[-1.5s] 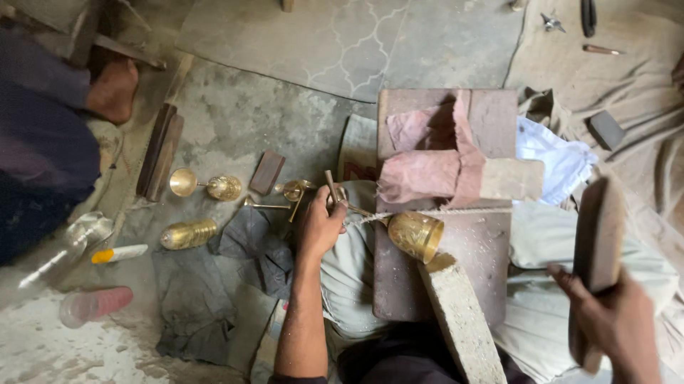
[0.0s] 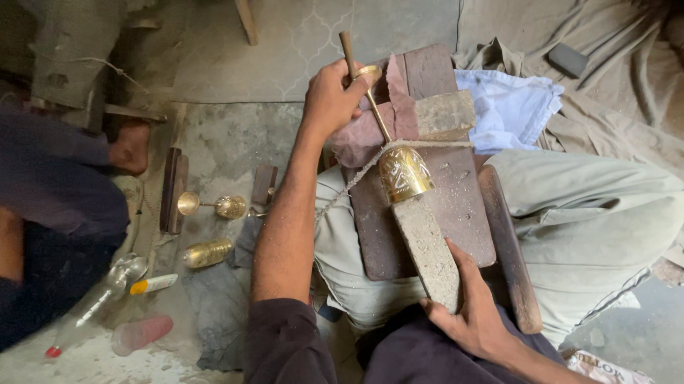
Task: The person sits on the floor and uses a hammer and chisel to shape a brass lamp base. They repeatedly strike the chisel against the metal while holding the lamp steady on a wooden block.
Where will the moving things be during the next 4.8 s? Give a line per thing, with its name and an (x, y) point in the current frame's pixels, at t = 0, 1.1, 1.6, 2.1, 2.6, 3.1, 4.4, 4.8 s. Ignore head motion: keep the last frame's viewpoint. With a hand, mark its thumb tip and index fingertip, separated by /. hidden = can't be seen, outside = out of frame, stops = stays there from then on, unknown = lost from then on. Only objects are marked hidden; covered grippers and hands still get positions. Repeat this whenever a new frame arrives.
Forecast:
engraved brass goblet: (398, 158) (389, 163) (388, 171) (383, 172) (384, 174) (384, 172) (395, 179) (395, 179)
wooden mallet stick: (509, 247) (509, 247) (509, 247) (509, 247) (509, 247) (509, 247) (555, 64) (486, 108)
small metal chisel: (348, 59) (342, 63) (352, 75) (325, 106) (360, 184) (384, 202) (405, 130) (405, 133)
pale blue-white cloth: (504, 107) (498, 102) (532, 66) (483, 47) stops
left hand: (369, 75)/(362, 71) (359, 82)/(354, 73) (362, 91)/(357, 82) (349, 126)/(337, 111) (374, 198)/(362, 189) (383, 214)/(376, 205) (411, 155)/(399, 138) (412, 158)/(396, 142)
right hand: (427, 305)/(449, 244) (545, 114)/(551, 118) (605, 110)/(622, 101) (500, 240)/(512, 223) (411, 218)/(418, 189) (387, 223)/(416, 191) (530, 129)/(551, 89) (538, 113)/(505, 89)

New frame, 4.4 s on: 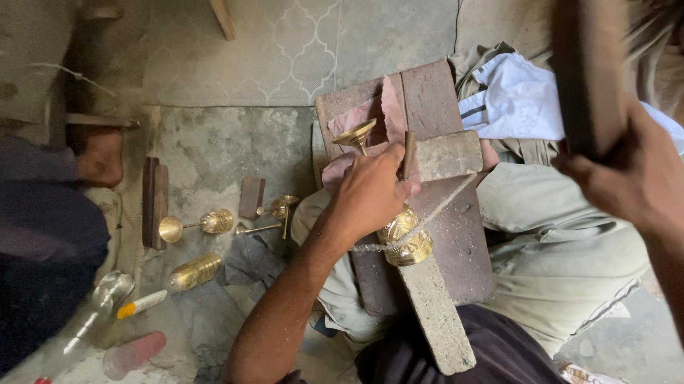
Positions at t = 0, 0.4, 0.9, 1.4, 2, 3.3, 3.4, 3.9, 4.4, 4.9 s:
engraved brass goblet: (398, 221) (398, 221) (398, 221) (398, 221) (398, 221) (398, 221) (398, 221) (390, 216) (391, 204) (392, 216)
wooden mallet stick: (590, 80) (500, 122) (503, 117) (498, 101) (490, 130) (504, 149) (530, 178) (516, 268) outside outside
small metal chisel: (407, 158) (407, 160) (405, 162) (405, 164) (400, 170) (400, 183) (384, 189) hidden hidden hidden
pale grey stone brick: (437, 316) (437, 316) (437, 316) (437, 316) (437, 316) (437, 316) (437, 316) (437, 316) (441, 336) (443, 290)
left hand: (415, 188)/(400, 167) (416, 191)/(397, 171) (415, 191)/(399, 173) (412, 194)/(400, 172) (408, 197)/(388, 187) (407, 209)/(387, 195) (393, 209)/(383, 207) (398, 249)/(361, 213) (415, 227)/(373, 189) (417, 237)/(375, 206)
right hand: (553, 156)/(582, 109) (563, 134)/(524, 100) (556, 135)/(526, 106) (548, 147)/(524, 116) (553, 149)/(525, 115) (566, 157)/(545, 115) (565, 166)/(557, 125) (493, 319)/(526, 270) (487, 344)/(441, 280) (458, 278)/(451, 233)

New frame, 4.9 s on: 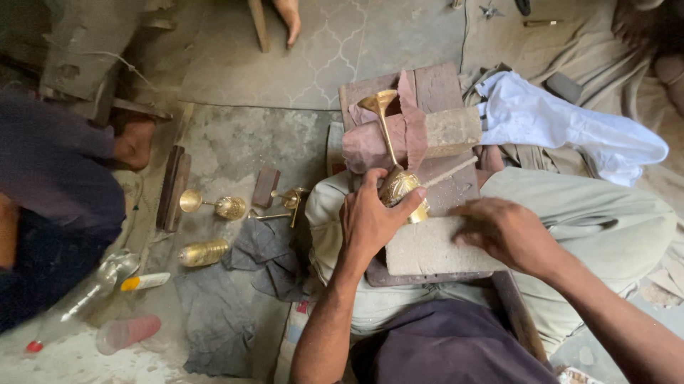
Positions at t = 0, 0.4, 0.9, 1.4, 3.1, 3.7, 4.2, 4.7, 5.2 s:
engraved brass goblet: (400, 182) (405, 184) (445, 224) (496, 271) (509, 254) (525, 233) (540, 223) (522, 259) (490, 269)
small metal chisel: hidden hidden hidden (381, 155) hidden (457, 264) (503, 312) (447, 245) (396, 113)
dusty pink rag: (387, 132) (387, 132) (387, 132) (398, 128) (365, 17) (429, 196) (489, 248) (470, 247) (455, 223)
left hand: (422, 194)/(386, 175) (407, 210)/(389, 189) (374, 181)/(365, 177) (386, 156)/(380, 120) (350, 24)/(340, 17) (457, 271)/(451, 245) (485, 303)/(491, 294) (462, 265)/(436, 220) (411, 119)/(391, 101)
right hand: (457, 243)/(451, 204) (400, 233)/(444, 172) (468, 272)/(470, 220) (493, 317)/(544, 275) (524, 297)/(550, 262) (566, 263)/(560, 235) (572, 247)/(588, 214) (520, 305)/(568, 267) (472, 325)/(530, 293)

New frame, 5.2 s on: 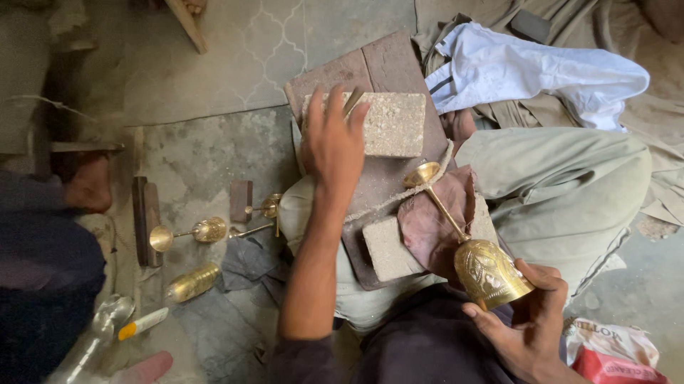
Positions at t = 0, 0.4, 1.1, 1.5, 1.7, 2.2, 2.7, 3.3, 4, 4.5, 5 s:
engraved brass goblet: (478, 256) (458, 267) (430, 272) stops
wooden mallet stick: (512, 283) (512, 283) (512, 283) (498, 227) (544, 204) (604, 145) (590, 105) (529, 188) (505, 200) (464, 214) (281, 180)
small metal chisel: (352, 102) (420, 125) (354, 189) (367, 165) (401, 150) (439, 155) (411, 165) (455, 171) (425, 159) (451, 171) (400, 172)
speckled beige stone brick: (367, 124) (368, 142) stops
left hand: (369, 106)/(344, 89) (430, 126)/(401, 133) (366, 189)/(358, 183) (385, 174)/(373, 158) (414, 164)/(403, 138) (433, 176)/(438, 153) (416, 178)/(411, 157) (435, 183)/(457, 168) (432, 178)/(424, 153) (429, 182)/(449, 162) (415, 185)/(404, 170)
right hand: (469, 310)/(521, 268) (453, 326)/(504, 276) (513, 221)/(522, 210) (500, 250)/(515, 222) (514, 241)/(553, 219) (530, 211)/(546, 178) (533, 177)/(531, 139) (521, 235)/(536, 207) (541, 228)/(575, 192) (556, 214)/(573, 165) (529, 154)/(482, 110)

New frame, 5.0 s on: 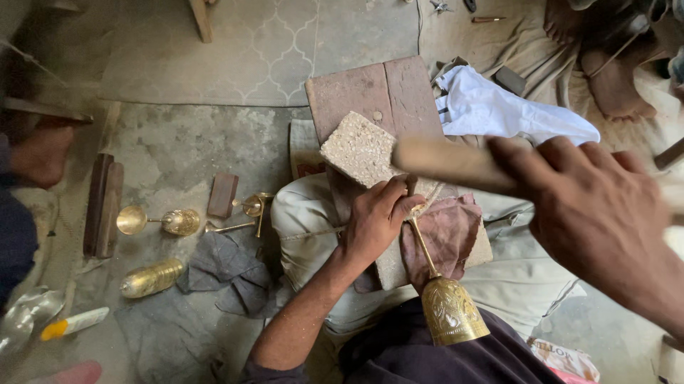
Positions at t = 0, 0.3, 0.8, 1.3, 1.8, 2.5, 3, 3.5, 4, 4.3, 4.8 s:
wooden mallet stick: (508, 173) (511, 176) (517, 160) (494, 180) (567, 213) (596, 197) (509, 193) (471, 199) (464, 319) (488, 314) (550, 211)
small metal chisel: (408, 188) (422, 184) (427, 188) (415, 192) (453, 198) (445, 190) (416, 201) (387, 217) (375, 182) (403, 171) (456, 193)
left hand: (422, 202)/(412, 186) (428, 200)/(418, 184) (416, 205)/(423, 185) (422, 206)/(415, 185) (430, 204)/(451, 198) (436, 207)/(433, 190) (423, 212)/(422, 192) (402, 211)/(393, 201) (394, 194)/(385, 187) (419, 186)/(408, 164) (439, 210)/(451, 182)
right hand: (541, 186)/(504, 140) (555, 200)/(528, 145) (539, 198)/(526, 149) (539, 202)/(528, 150) (532, 240)/(558, 220) (582, 235)/(609, 212) (543, 207)/(535, 175) (529, 229)/(498, 180) (480, 349)/(478, 303) (482, 348)/(475, 318) (537, 262)/(560, 212)

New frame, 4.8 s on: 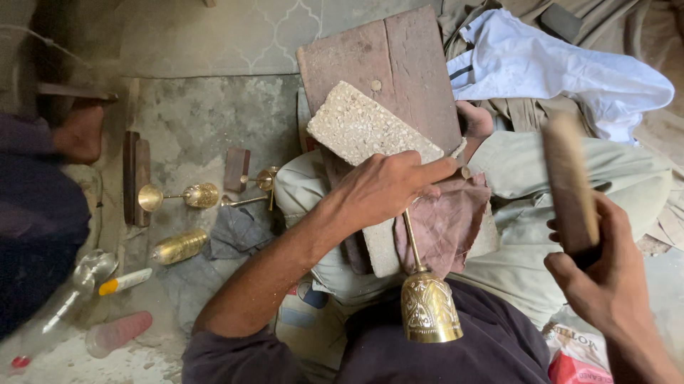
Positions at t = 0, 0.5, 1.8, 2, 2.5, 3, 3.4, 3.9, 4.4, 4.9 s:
wooden mallet stick: (572, 197) (542, 150) (637, 227) (630, 231) (433, 184) (515, 220) (501, 230) (501, 230) (519, 212) (554, 181)
small metal chisel: (457, 174) (416, 172) (428, 182) (438, 191) (378, 196) (327, 200) (340, 142) (387, 199) (446, 152) (465, 168)
left hand: (437, 193)/(453, 162) (422, 188)/(422, 163) (422, 201)/(427, 173) (416, 199)/(436, 179) (402, 204)/(395, 182) (348, 200)/(340, 193) (354, 157)/(342, 142) (393, 206)/(381, 193) (442, 174)/(446, 142) (436, 180)/(454, 161)
right hand: (549, 253)/(588, 197) (561, 200)/(577, 147) (602, 251)/(633, 214) (601, 231)/(626, 205) (523, 202)/(491, 139) (519, 261)/(547, 222) (481, 339)/(457, 275) (506, 276)/(493, 254) (515, 256)/(543, 222) (526, 216)/(539, 188)

